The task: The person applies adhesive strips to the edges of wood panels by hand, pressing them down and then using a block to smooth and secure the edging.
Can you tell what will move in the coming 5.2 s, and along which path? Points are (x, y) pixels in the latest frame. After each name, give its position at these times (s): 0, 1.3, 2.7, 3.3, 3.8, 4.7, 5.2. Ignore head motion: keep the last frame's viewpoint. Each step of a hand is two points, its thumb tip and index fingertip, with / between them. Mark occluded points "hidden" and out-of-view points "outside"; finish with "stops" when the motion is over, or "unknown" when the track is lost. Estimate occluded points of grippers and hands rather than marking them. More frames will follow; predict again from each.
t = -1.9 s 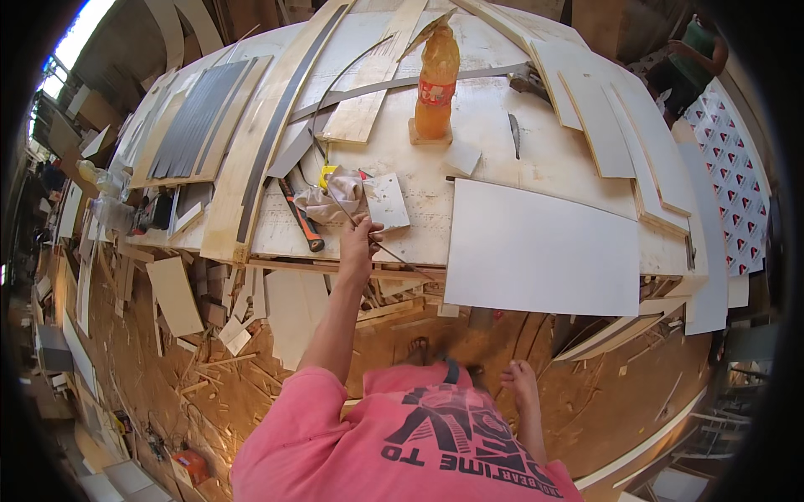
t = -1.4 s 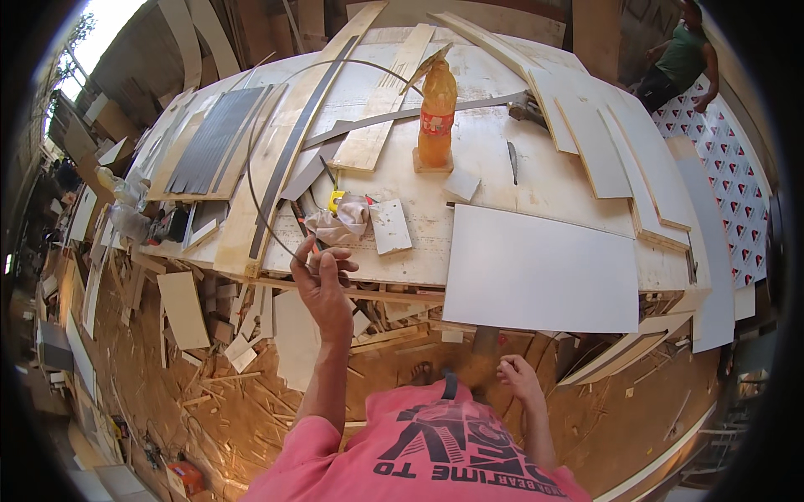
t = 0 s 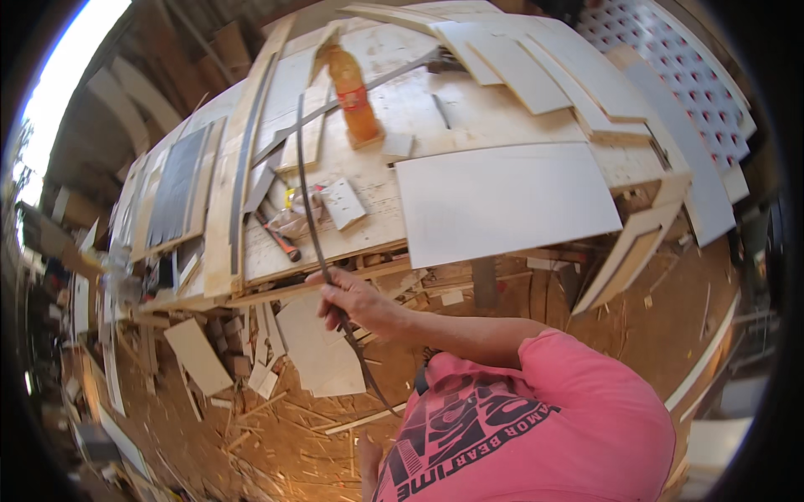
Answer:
long dark edge banding strip: (319, 257) (272, 328) (364, 161) (354, 163) (373, 173) stops
dark edge banding strip: (194, 180) (194, 180) (194, 180) (194, 180) (194, 182) (165, 175) (187, 204)
left hand: (376, 437)/(363, 427) (105, 312)/(109, 295) (244, 266)/(241, 263) (199, 253)/(196, 255) (198, 233)/(191, 236) (161, 179)/(158, 180) unknown
right hand: (324, 290)/(311, 284) (401, 327)/(395, 315) (436, 162)/(435, 162) (354, 173)/(348, 163) (339, 239)/(333, 224) (335, 251)/(332, 238) (327, 246)/(321, 232)

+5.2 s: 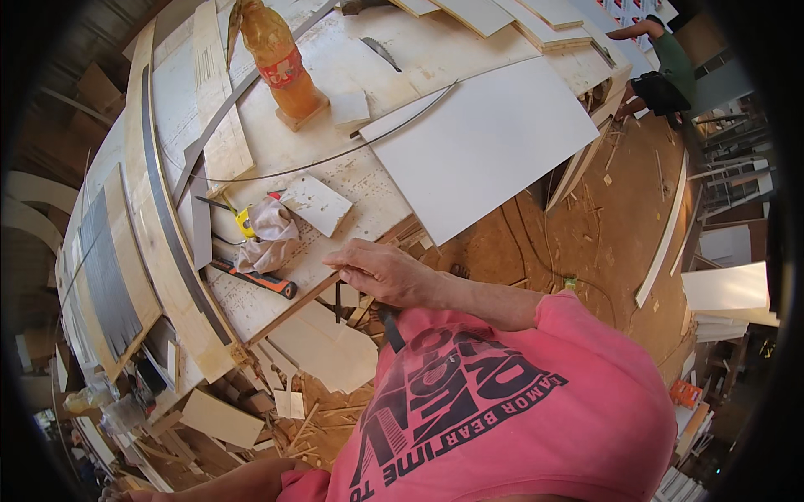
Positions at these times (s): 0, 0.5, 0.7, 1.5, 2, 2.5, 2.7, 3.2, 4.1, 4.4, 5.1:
dark edge banding strip: (135, 312) (456, 418) (469, 374) (514, 242) (506, 214) (501, 211) (503, 210) (507, 212) (514, 200) (518, 194) (512, 197)
right hand: (348, 275)/(330, 261) (464, 378)/(425, 347) (462, 384)/(417, 373) (544, 227)/(538, 232) (527, 201)/(525, 207) (515, 199)/(515, 205) (514, 199)/(514, 205) (517, 207)/(519, 213) (567, 177)/(560, 167) (587, 165)/(582, 155) (566, 167)/(560, 167)

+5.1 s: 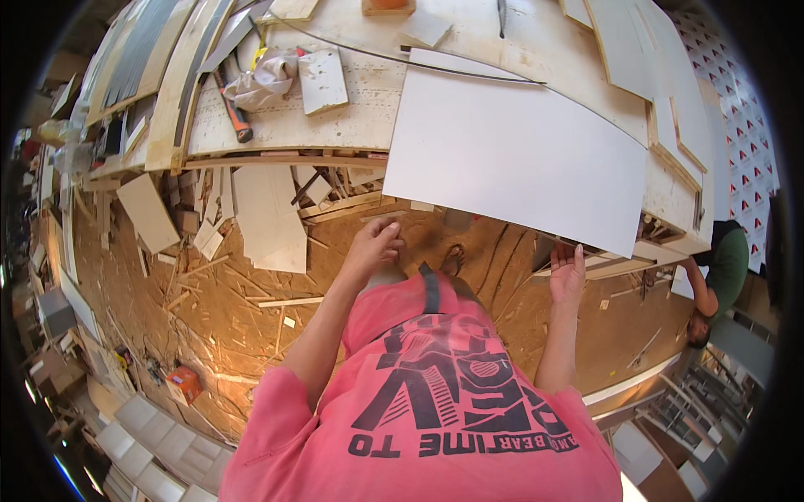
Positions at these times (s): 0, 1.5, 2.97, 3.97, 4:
dark edge banding strip: (505, 223) (504, 220) (556, 245) (543, 231) (541, 230)
left hand: (390, 223)/(386, 218) (552, 190)/(566, 163) (601, 257)/(602, 253) (584, 241)/(609, 224) (584, 241)/(609, 224)
right hand: (576, 244)/(572, 239) (613, 247)/(604, 242) (606, 261)/(599, 256) (609, 247)/(600, 242) (608, 247)/(598, 242)

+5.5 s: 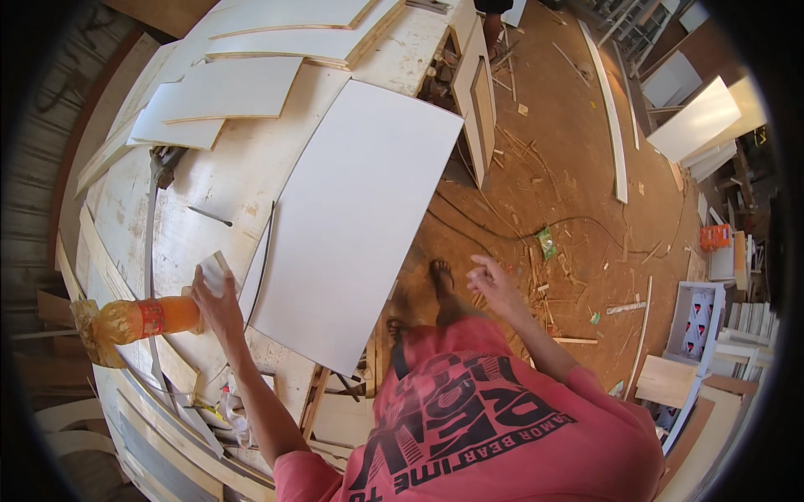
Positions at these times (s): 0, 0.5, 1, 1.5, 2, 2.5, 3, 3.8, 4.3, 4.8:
small white block: (215, 272) (452, 203) (475, 135) (443, 225) (452, 193) (469, 164) (395, 333) (373, 383) (388, 350) (374, 374)
left hand: (229, 272)/(201, 262) (452, 236)/(444, 186) (363, 183)/(344, 163) (365, 187)/(346, 166) unknown
right hand: (473, 274)/(473, 260) (471, 206)/(445, 199) (471, 142)/(475, 127) (440, 227)/(440, 206) (445, 202)/(449, 183) (460, 173)/(463, 153) (390, 343)/(391, 317) (369, 391)/(366, 371) (380, 362)/(380, 338) (373, 380)/(373, 355)

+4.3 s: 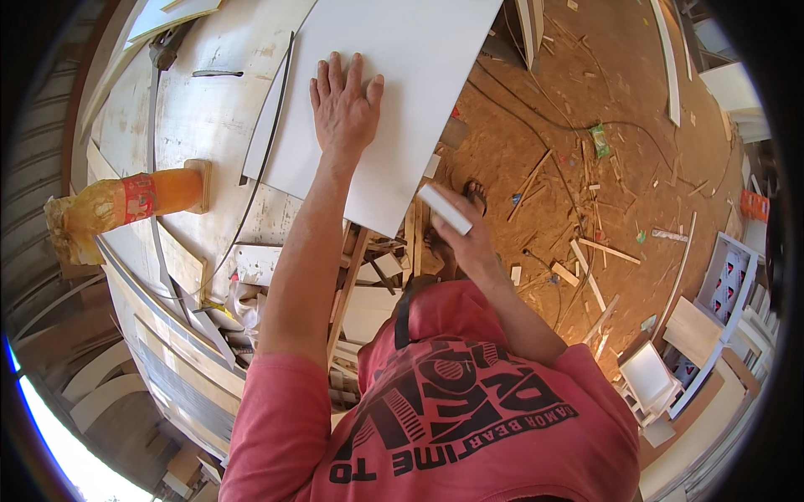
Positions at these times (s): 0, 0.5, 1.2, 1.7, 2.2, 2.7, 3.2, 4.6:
large white wood panel: (371, 88) (371, 88) (371, 88) (371, 88) (371, 88) (371, 88) (371, 88) (393, 72)
small white block: (445, 208) (426, 240) (413, 250) (545, 23) outside (426, 224) (436, 193) (237, 278)
right hand: (434, 224)/(435, 191) (424, 249)/(425, 213) (412, 263)/(409, 231) (528, 32)/(534, 23) (517, 6)/outside (428, 236)/(423, 205) (442, 196)/(455, 139) (479, 43)/(471, 42)

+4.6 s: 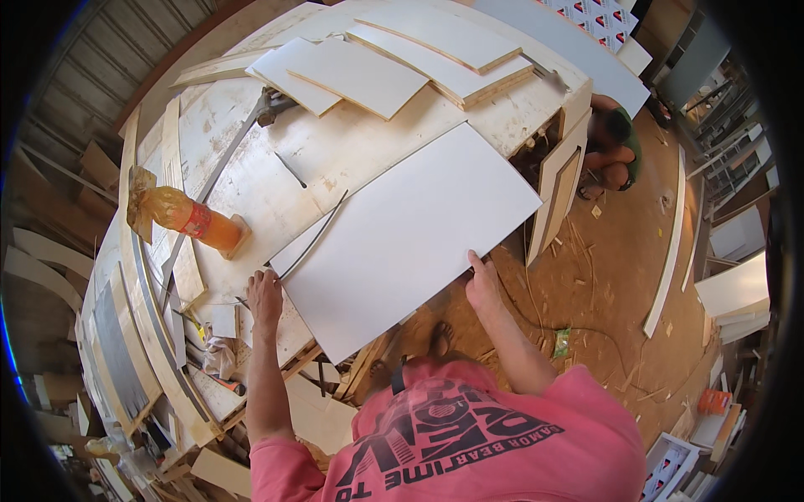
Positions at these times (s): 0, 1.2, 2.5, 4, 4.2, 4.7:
long dark edge banding strip: (279, 279) (224, 345) (556, 350) (536, 311) (538, 313) (566, 308)
dark edge banding strip: (440, 291) (434, 247) (460, 273) hidden hidden hidden
large white wood panel: (408, 238) (439, 199) (446, 238) stops
left hand: (276, 280)/(273, 274) (222, 360)/(217, 332) (531, 367)/(532, 344) (479, 364)/(483, 349) (500, 349)/(501, 341) (493, 344)/(496, 335)
right hand: (472, 253)/(469, 247) (464, 251)/(461, 248) (684, 242)/(679, 228) (541, 313)/(535, 312) (532, 318)/(527, 319) (525, 319)/(522, 322)

